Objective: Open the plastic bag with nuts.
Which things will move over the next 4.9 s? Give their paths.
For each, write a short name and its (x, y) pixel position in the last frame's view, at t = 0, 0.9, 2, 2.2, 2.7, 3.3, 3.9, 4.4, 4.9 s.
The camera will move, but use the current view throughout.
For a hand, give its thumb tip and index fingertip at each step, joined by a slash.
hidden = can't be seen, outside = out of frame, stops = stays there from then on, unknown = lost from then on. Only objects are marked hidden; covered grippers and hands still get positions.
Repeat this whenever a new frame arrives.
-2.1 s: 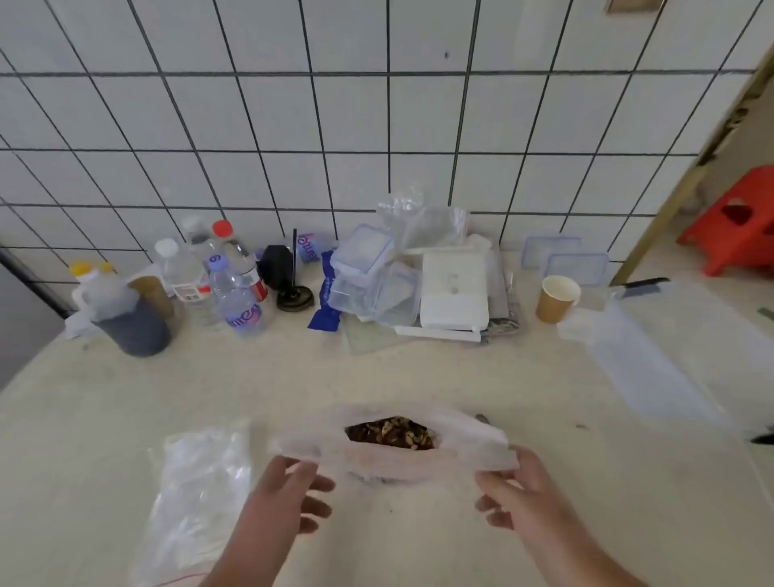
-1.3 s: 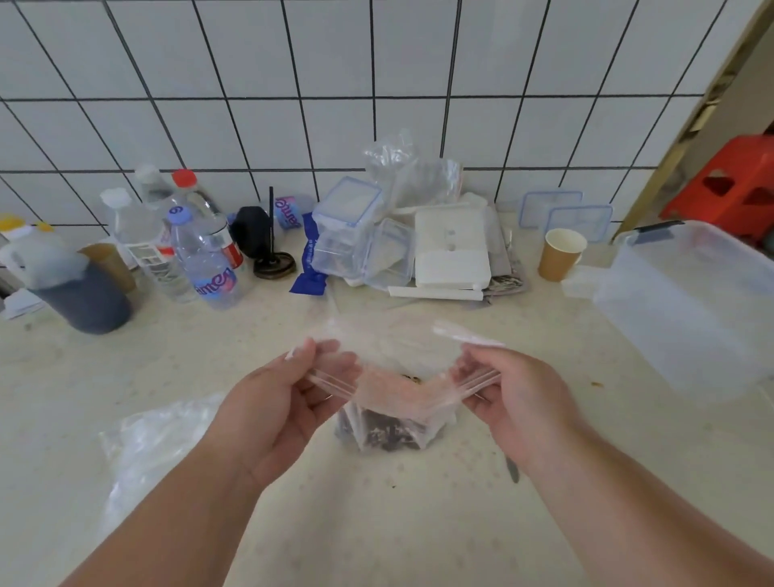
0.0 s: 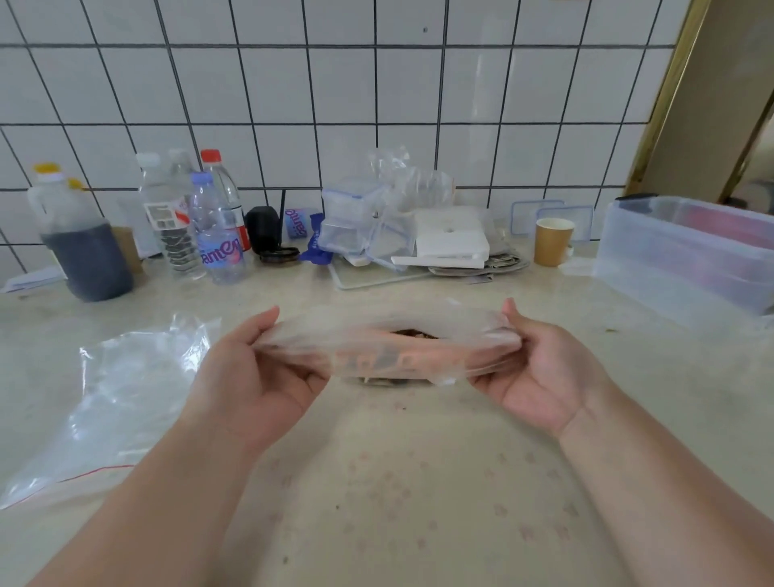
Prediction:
translucent nut bag with orange label: (393, 351) (398, 346) (407, 349) (400, 344) (398, 354) (397, 364) (400, 356) (400, 363) (403, 367)
left hand: (292, 314)/(305, 320) (298, 336)/(291, 342) (319, 345)/(318, 336) (309, 341)/(313, 334) (304, 337)/(304, 334) (284, 332)/(287, 333) (308, 342)/(330, 341) (299, 344)/(316, 333) (322, 320)/(321, 340)
right hand: (497, 297)/(486, 316) (512, 330)/(524, 317) (484, 350)/(472, 338) (475, 347)/(478, 335) (476, 332)/(463, 328) (472, 379)/(460, 339) (483, 342)/(477, 328) (476, 348)/(478, 341) (452, 322)/(464, 343)

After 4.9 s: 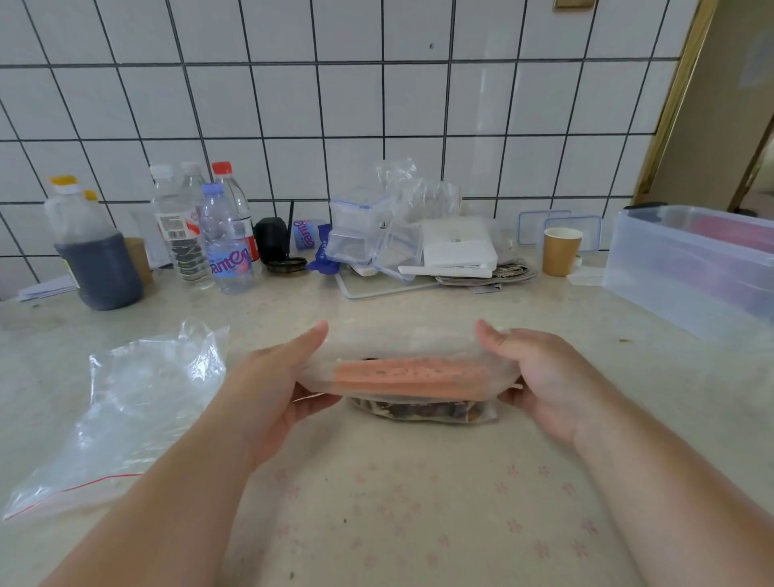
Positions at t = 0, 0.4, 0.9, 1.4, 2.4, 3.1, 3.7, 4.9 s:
translucent nut bag with orange label: (411, 375) (416, 382) (413, 375) (416, 372) (411, 391) (408, 395) (419, 383) (414, 413)
left hand: (330, 327)/(329, 348) (311, 377)/(305, 359) (335, 370)/(327, 388) (322, 359)/(344, 353) (330, 372)/(311, 381) (333, 364)/(337, 386) (325, 357)/(344, 356) (345, 383)/(322, 421)
right hand: (461, 330)/(474, 351) (498, 352)/(508, 349) (483, 353)/(480, 348) (503, 362)/(497, 350) (477, 372)/(491, 365) (488, 365)/(488, 367) (501, 374)/(482, 348) (472, 389)/(508, 395)

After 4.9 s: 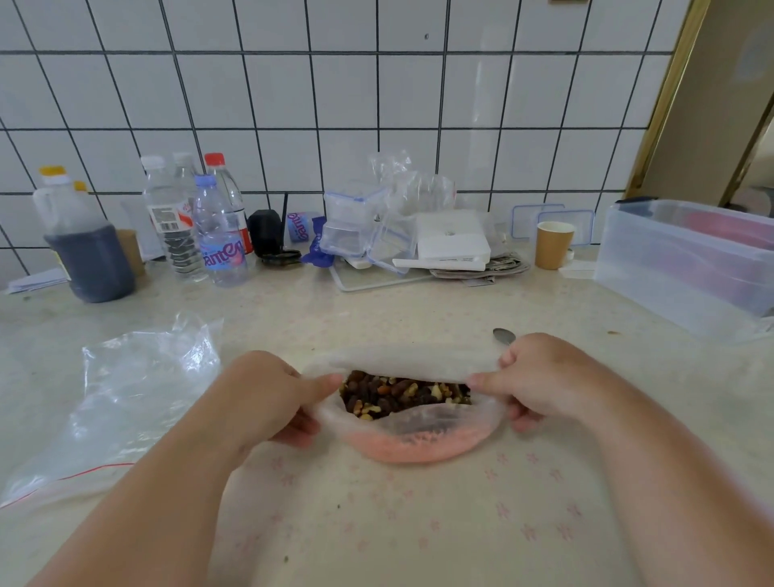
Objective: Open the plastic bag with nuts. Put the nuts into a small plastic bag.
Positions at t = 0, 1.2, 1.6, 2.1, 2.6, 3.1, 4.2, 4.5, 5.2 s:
translucent nut bag with orange label: (406, 403) (402, 396) (403, 400) (410, 406) (410, 404) (403, 389) (406, 364) stops
left hand: (338, 374)/(316, 411) (345, 359)/(341, 374) (330, 359)/(335, 372) (318, 384)/(315, 420) (311, 369)/(308, 422) (333, 413)/(333, 413) (230, 354)/(258, 347) (115, 436)/(152, 397) (162, 438)/(171, 448)
right hand: (464, 380)/(499, 386) (442, 353)/(449, 360) (456, 342)/(457, 364) (483, 369)/(495, 396) (474, 351)/(504, 389) (476, 397)/(465, 381) (339, 390)/(334, 374) (224, 425)/(226, 404) (200, 451)/(198, 461)

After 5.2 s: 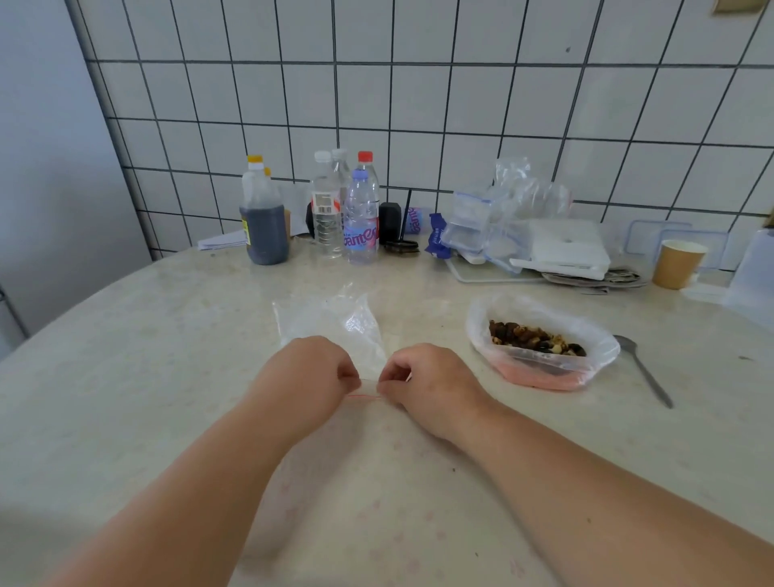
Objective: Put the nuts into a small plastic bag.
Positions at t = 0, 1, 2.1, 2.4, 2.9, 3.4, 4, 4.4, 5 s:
small clear zip bag with red line: (342, 339) (534, 313) (547, 331) (538, 334) (547, 334) (550, 331) (548, 332) stops
left hand: (353, 368)/(356, 377) (487, 315)/(486, 321) (531, 347)/(530, 334) (496, 337)/(489, 343) (526, 343)/(536, 344) (515, 317)/(517, 320) (519, 337)/(507, 345) (516, 326)/(528, 326) (514, 341)/(504, 342)
right hand: (381, 383)/(380, 389) (584, 346)/(590, 336) (577, 363)/(594, 369) (580, 345)/(607, 357) (588, 344)/(599, 349) (607, 336)/(597, 340) (606, 341)/(615, 346) (580, 339)/(586, 340) (569, 353)/(598, 366)

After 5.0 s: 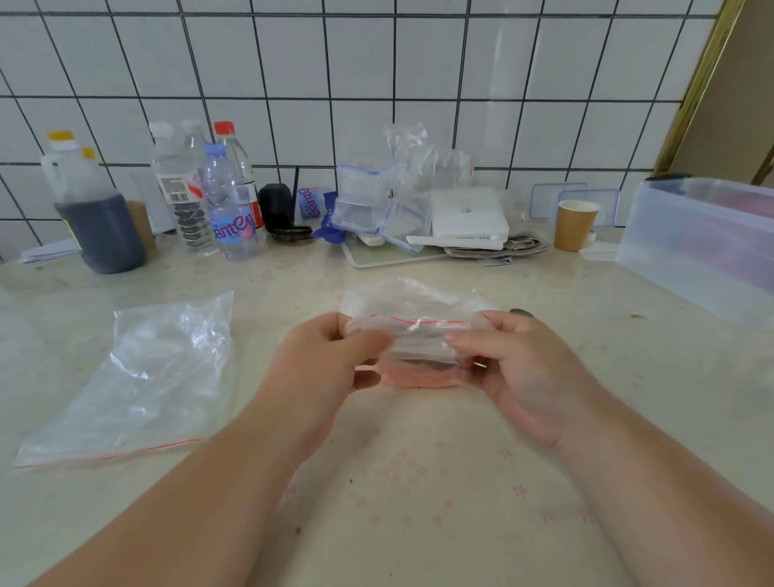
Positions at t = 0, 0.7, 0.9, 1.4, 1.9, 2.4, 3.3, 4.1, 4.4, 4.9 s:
small clear zip bag with red line: (417, 327) (423, 327) (416, 329) (416, 334) (424, 369) (409, 373) (392, 397) stops
metal spoon: hidden hidden hidden (528, 321) (528, 321) (528, 321) (528, 321) (535, 334) (531, 341) (536, 297)
left hand: (385, 338)/(371, 342) (383, 334)/(393, 332) (356, 328)/(360, 323) (377, 335)/(370, 348) (424, 364)/(410, 369) (352, 361)/(360, 361) (359, 372)/(359, 370) (350, 357)/(347, 361) (371, 342)/(357, 361) (358, 343)/(348, 365)
right hand: (442, 347)/(472, 360) (470, 329)/(476, 327) (470, 338)/(460, 328) (443, 339)/(457, 351) (449, 348)/(440, 329) (452, 366)/(439, 337) (435, 389)/(426, 376) (528, 338)/(530, 334) (540, 344)/(543, 345) (541, 300)/(549, 330)

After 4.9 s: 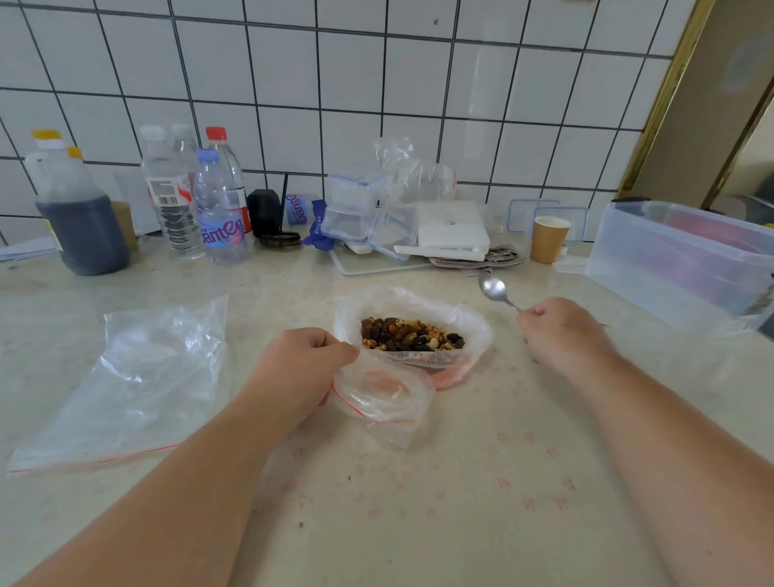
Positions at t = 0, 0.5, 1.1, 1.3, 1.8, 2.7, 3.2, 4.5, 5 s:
metal spoon: (518, 307) (463, 312) (480, 311) (466, 314) (465, 325) (444, 331) (441, 349) (473, 325) (459, 324)
spoonful of mixed nuts: hidden hidden hidden hidden (416, 334) (398, 344) (388, 398) stops
left hand: (354, 348)/(343, 369) (357, 355)/(352, 373) (358, 355)/(359, 373) (359, 356)/(360, 372) (356, 353)/(357, 369) stops
right hand: (521, 309)/(528, 337) (471, 312)/(468, 305) (502, 292)/(484, 300) (487, 301)/(469, 307) (481, 312)/(468, 317) (473, 305)/(459, 315) (460, 321)/(447, 335) (494, 307)/(477, 314) (489, 314)/(476, 315)

